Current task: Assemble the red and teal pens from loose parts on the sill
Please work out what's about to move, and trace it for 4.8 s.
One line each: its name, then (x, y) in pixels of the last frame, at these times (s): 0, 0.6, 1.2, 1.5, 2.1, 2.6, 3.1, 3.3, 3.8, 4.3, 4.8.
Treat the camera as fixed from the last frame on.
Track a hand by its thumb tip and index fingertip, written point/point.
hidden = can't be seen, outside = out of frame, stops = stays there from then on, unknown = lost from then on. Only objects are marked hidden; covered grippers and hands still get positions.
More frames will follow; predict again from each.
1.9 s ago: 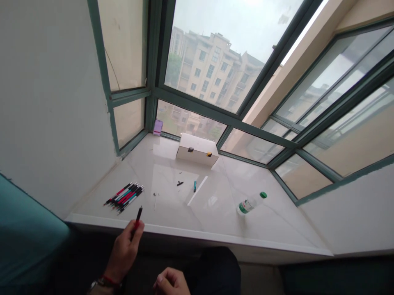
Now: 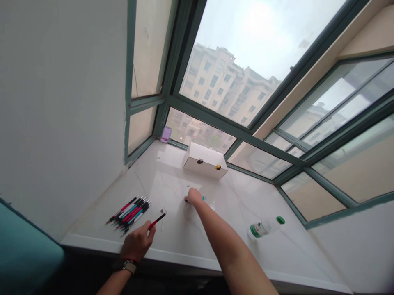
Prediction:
small black pen tip: hidden hidden (178, 209) (178, 211) (170, 211) (166, 213) hidden hidden hidden hidden hidden
right hand: (187, 199)/(189, 195) (187, 198)/(188, 197) (180, 207)/(179, 209) (180, 213)/(179, 212) (172, 213)/(169, 212) (168, 214)/(166, 213) (169, 215)/(170, 217) (169, 215)/(173, 221) (171, 219)/(171, 221) (170, 215)/(175, 225) (171, 218)/(174, 224)

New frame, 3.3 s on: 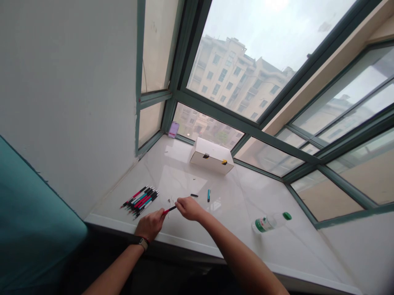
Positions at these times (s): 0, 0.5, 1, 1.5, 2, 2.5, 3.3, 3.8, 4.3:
red pen with black grip: (169, 211) (169, 211) (169, 211) (169, 211) (168, 211) (169, 210) (156, 206) (152, 214) hidden
left hand: (165, 214)/(163, 216) (165, 214)/(163, 215) (164, 214)/(164, 215) (164, 215)/(165, 215) (164, 215)/(164, 216) (165, 214)/(163, 216) (160, 209)/(160, 214) (163, 216)/(160, 219) (145, 205)/(137, 209)
right hand: (176, 204)/(179, 210) (177, 208)/(178, 209) (177, 204)/(181, 213) (177, 207)/(180, 212) (176, 209)/(178, 210) (176, 206)/(178, 211) (230, 240)/(229, 234) (230, 242)/(230, 237) (230, 243)/(230, 238)

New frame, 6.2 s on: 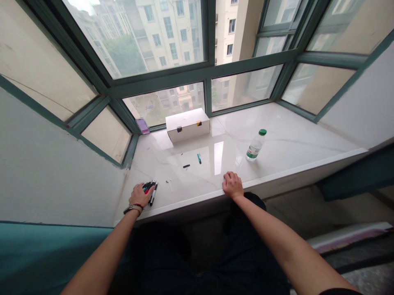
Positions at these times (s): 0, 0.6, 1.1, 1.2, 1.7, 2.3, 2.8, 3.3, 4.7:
teal pen barrel: (199, 158) (199, 158) (199, 158) (199, 158) (199, 158) (199, 158) (197, 158) (197, 158) (168, 181)
left hand: (152, 188)/(145, 185) (153, 190)/(148, 186) (168, 185)/(167, 184) (172, 184)/(172, 185) (192, 169)/(192, 170) (204, 160)/(198, 163) (202, 162)/(200, 164) (202, 162)/(200, 164) (172, 184)/(173, 188)

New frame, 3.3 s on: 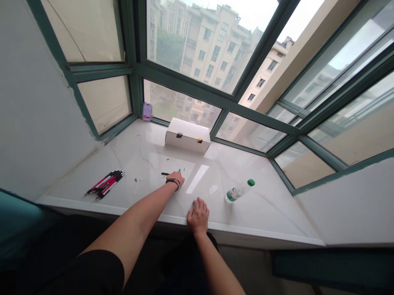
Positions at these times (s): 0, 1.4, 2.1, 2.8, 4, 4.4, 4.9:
teal pen barrel: (180, 171) (138, 181) (128, 181) stops
left hand: (182, 178)/(179, 178) (140, 186)/(138, 191) (126, 186)/(127, 188) (125, 186)/(126, 187) (126, 187)/(128, 187) stops
right hand: (194, 211)/(193, 202) (194, 211)/(192, 202) (142, 178)/(141, 178) (143, 181)/(140, 181) (161, 174)/(163, 178) (162, 177)/(163, 178) (160, 180)/(160, 180)

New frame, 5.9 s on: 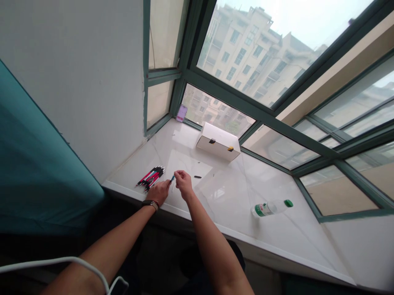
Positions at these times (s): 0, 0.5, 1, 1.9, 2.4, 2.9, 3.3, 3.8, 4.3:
right hand: (175, 172)/(175, 174) (186, 177)/(187, 175) (180, 174)/(179, 172) (171, 170)/(169, 168) (170, 173)/(170, 170) (175, 172)/(173, 168) (174, 174)/(174, 168) (173, 183)/(177, 183) (176, 185)/(181, 185)

